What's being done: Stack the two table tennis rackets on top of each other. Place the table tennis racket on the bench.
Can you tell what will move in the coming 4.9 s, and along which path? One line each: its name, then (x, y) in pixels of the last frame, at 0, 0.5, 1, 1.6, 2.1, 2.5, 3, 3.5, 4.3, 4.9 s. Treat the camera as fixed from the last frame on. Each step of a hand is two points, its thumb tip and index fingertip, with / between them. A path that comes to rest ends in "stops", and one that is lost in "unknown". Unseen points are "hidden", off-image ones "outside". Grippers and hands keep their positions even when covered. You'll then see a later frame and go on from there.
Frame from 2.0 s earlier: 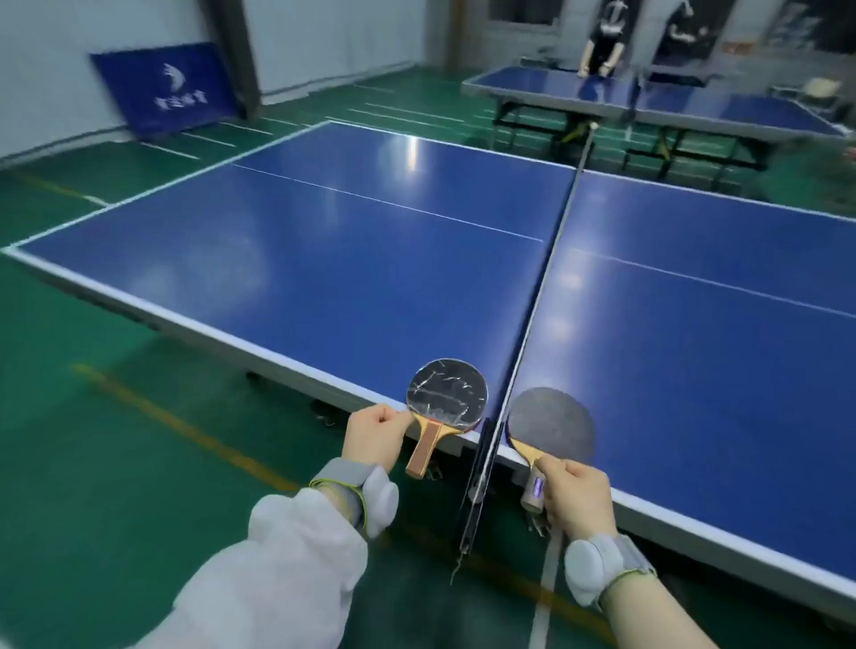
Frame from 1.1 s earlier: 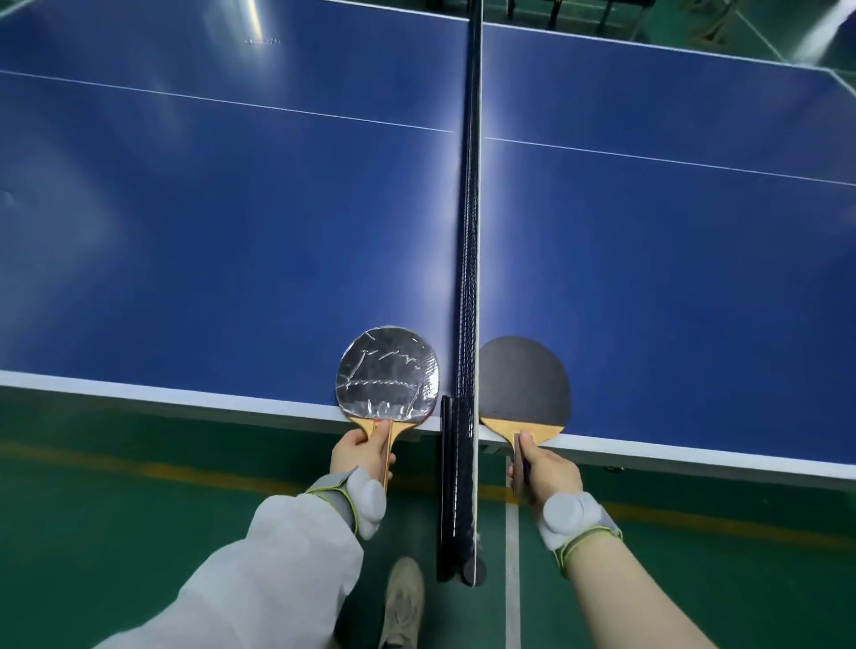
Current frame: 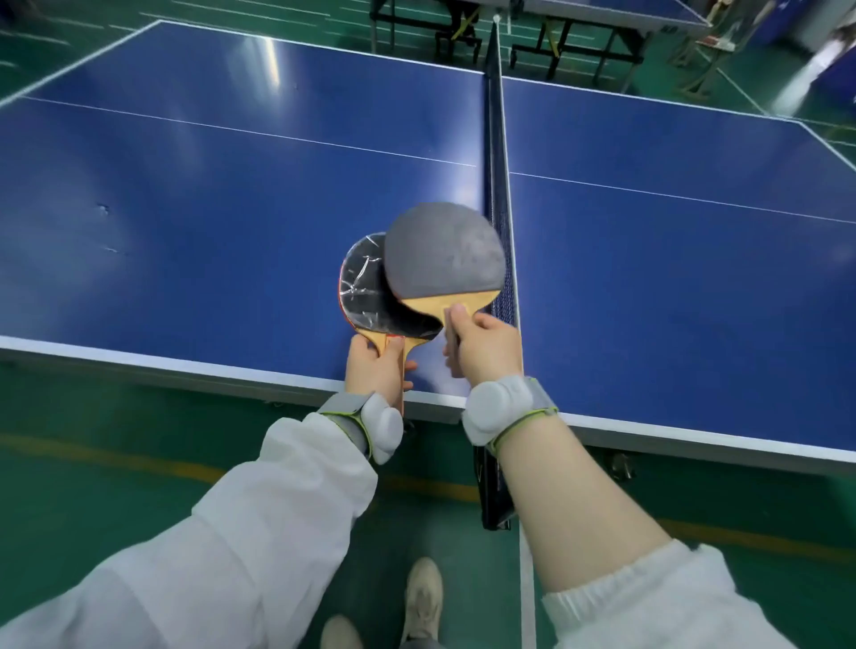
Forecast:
table tennis racket with shiny plastic-covered black face: (379, 294) (355, 316) (360, 345) (226, 424) outside hidden hidden hidden hidden hidden
matte black table tennis racket with purple handle label: (445, 261) (367, 309) (369, 336) (220, 414) outside hidden hidden hidden hidden hidden
left hand: (395, 336)/(391, 343) (351, 331)/(370, 350) (348, 360)/(358, 382) (159, 430)/(180, 460) outside unknown
right hand: (454, 310)/(454, 339) (370, 350)/(380, 385) (382, 331)/(380, 358) (254, 371)/(261, 401) outside unknown

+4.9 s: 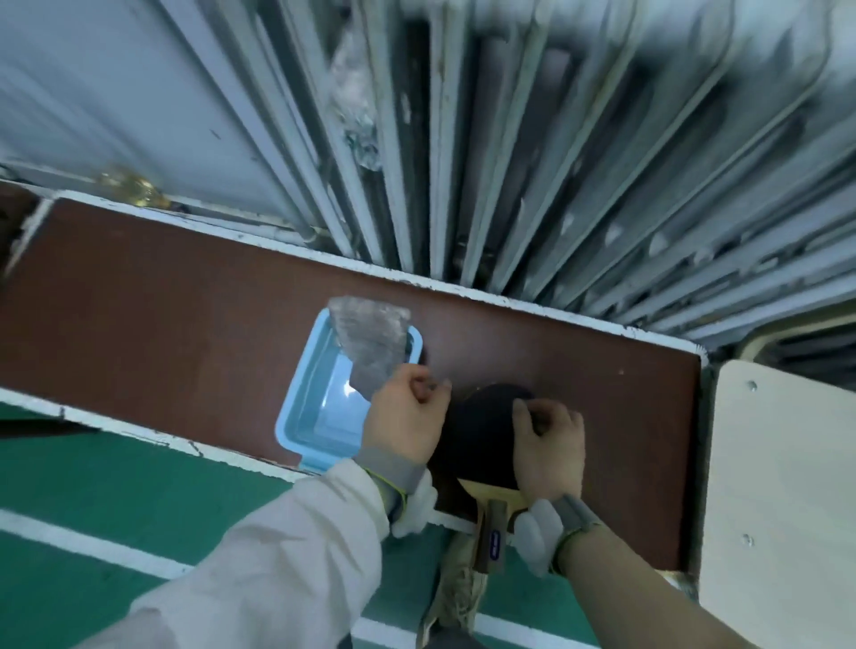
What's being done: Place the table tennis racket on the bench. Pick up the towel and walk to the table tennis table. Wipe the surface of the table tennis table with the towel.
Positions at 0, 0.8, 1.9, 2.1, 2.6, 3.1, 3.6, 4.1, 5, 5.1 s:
gray towel: (370, 340) (336, 350) hidden hidden hidden hidden hidden hidden hidden hidden
left hand: (443, 378)/(431, 378) (283, 325)/(270, 296) unknown
right hand: (517, 401)/(523, 406) (334, 340)/(330, 334) unknown

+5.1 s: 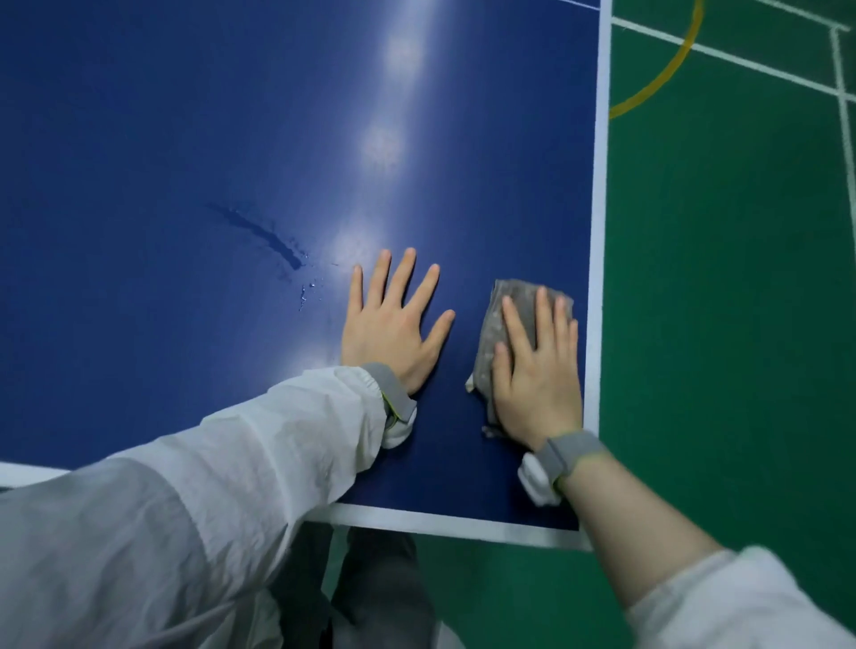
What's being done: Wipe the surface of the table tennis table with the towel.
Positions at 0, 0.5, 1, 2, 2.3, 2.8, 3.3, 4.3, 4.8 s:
gray towel: (522, 352) (529, 342) (521, 458) (556, 153) (554, 144) (532, 230) (538, 109) (523, 123) (515, 83)
left hand: (447, 310)/(430, 264) (447, 311)/(430, 266) (444, 305)/(429, 265) (481, 143)/(456, 105) (482, 143)/(457, 103) (477, 136)/(454, 98) (477, 133)/(454, 98) (469, 134)/(451, 103) (466, 133)/(451, 102)
right hand: (503, 342)/(509, 299) (512, 337)/(521, 288) (491, 448)/(524, 402) (530, 139)/(548, 105) (531, 133)/(547, 97) (507, 226)/(523, 188) (517, 97)/(533, 64) (496, 120)/(502, 83) (491, 74)/(497, 38)

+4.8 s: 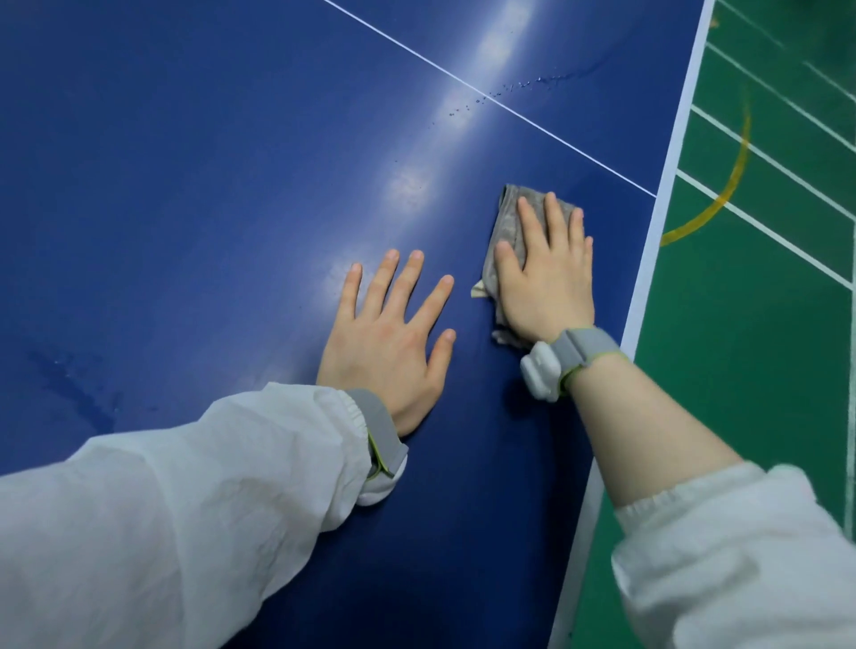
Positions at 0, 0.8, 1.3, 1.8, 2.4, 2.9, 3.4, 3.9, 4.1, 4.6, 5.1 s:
gray towel: (532, 261) (526, 236) (464, 375) (492, 218) (503, 180) (417, 327) (461, 149) (450, 175) (424, 265) (397, 343) (453, 202)
left hand: (446, 327)/(442, 272) (448, 332)/(442, 273) (345, 265)/(342, 210) (323, 248)/(300, 181) (323, 249)/(302, 182) (319, 242)/(299, 180) (317, 243)/(300, 182) stops
right hand: (506, 244)/(525, 201) (501, 222)/(523, 181) (433, 355)/(461, 301) (469, 198)/(488, 160) (472, 161)/(493, 124) (383, 315)/(412, 262) (430, 131)/(451, 94) (417, 160)/(435, 116) (386, 253)/(413, 206) (365, 331)/(396, 279) (423, 182)/(449, 145)

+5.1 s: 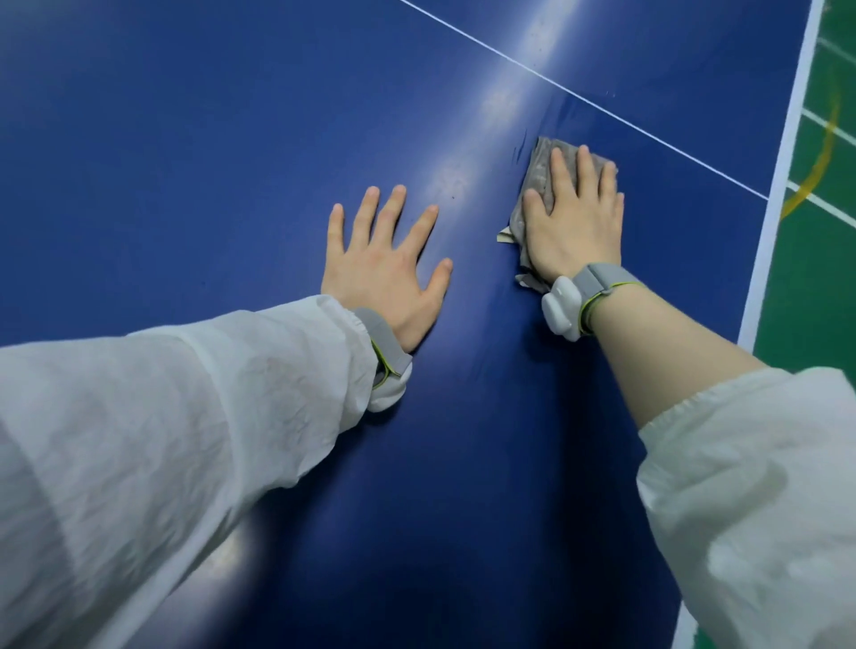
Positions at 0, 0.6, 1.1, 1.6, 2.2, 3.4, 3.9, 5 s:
gray towel: (562, 210) (461, 508) (466, 519) (638, 366) (430, 583) (528, 599) outside (357, 345)
left hand: (445, 256)/(429, 201) (439, 270)/(431, 214) (395, 358)/(390, 292) (408, 360)/(394, 294) (386, 427)/(377, 329) (286, 561)/(297, 471) (212, 502)/(223, 416) (246, 235)/(243, 181)
right hand: (535, 192)/(558, 155) (430, 487)/(468, 427) (440, 492)/(488, 441) (617, 341)/(654, 309) (396, 560)/(455, 507) (508, 572)/(569, 539) outside (317, 327)/(378, 287)

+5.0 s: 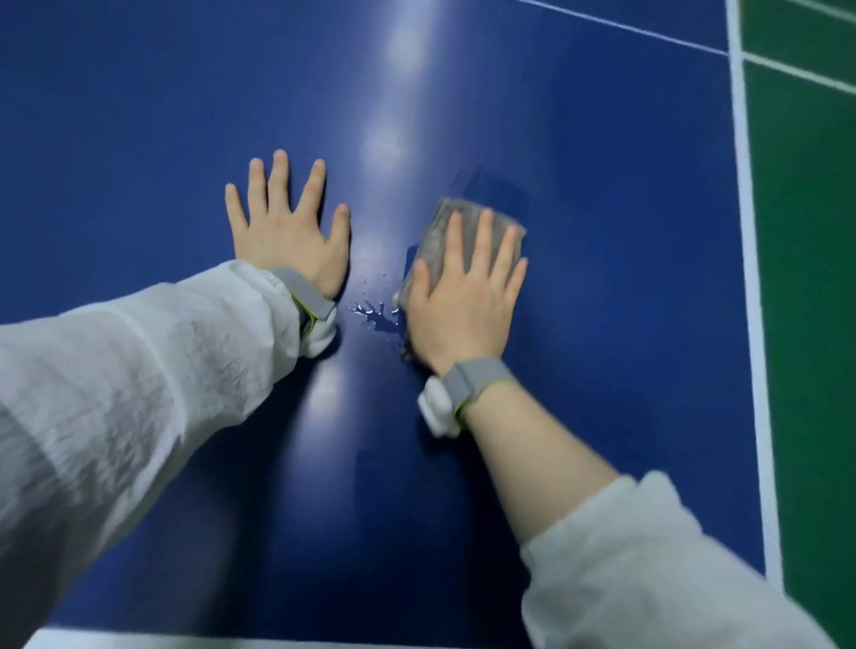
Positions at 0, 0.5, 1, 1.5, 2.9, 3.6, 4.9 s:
gray towel: (460, 270) (399, 382) (521, 166) (494, 183) (451, 133) (437, 71) (359, 168)
left hand: (340, 206)/(315, 163) (337, 180)/(320, 145) (343, 177)/(323, 126) (348, 174)/(330, 125) (342, 171)/(327, 127) (339, 168)/(325, 125) (228, 127)/(194, 85)
right hand: (426, 264)/(461, 218) (365, 364)/(409, 322) (499, 143)/(542, 123) (464, 165)/(511, 140) (420, 126)/(430, 81) (410, 70)/(409, 27) (353, 190)/(327, 151)

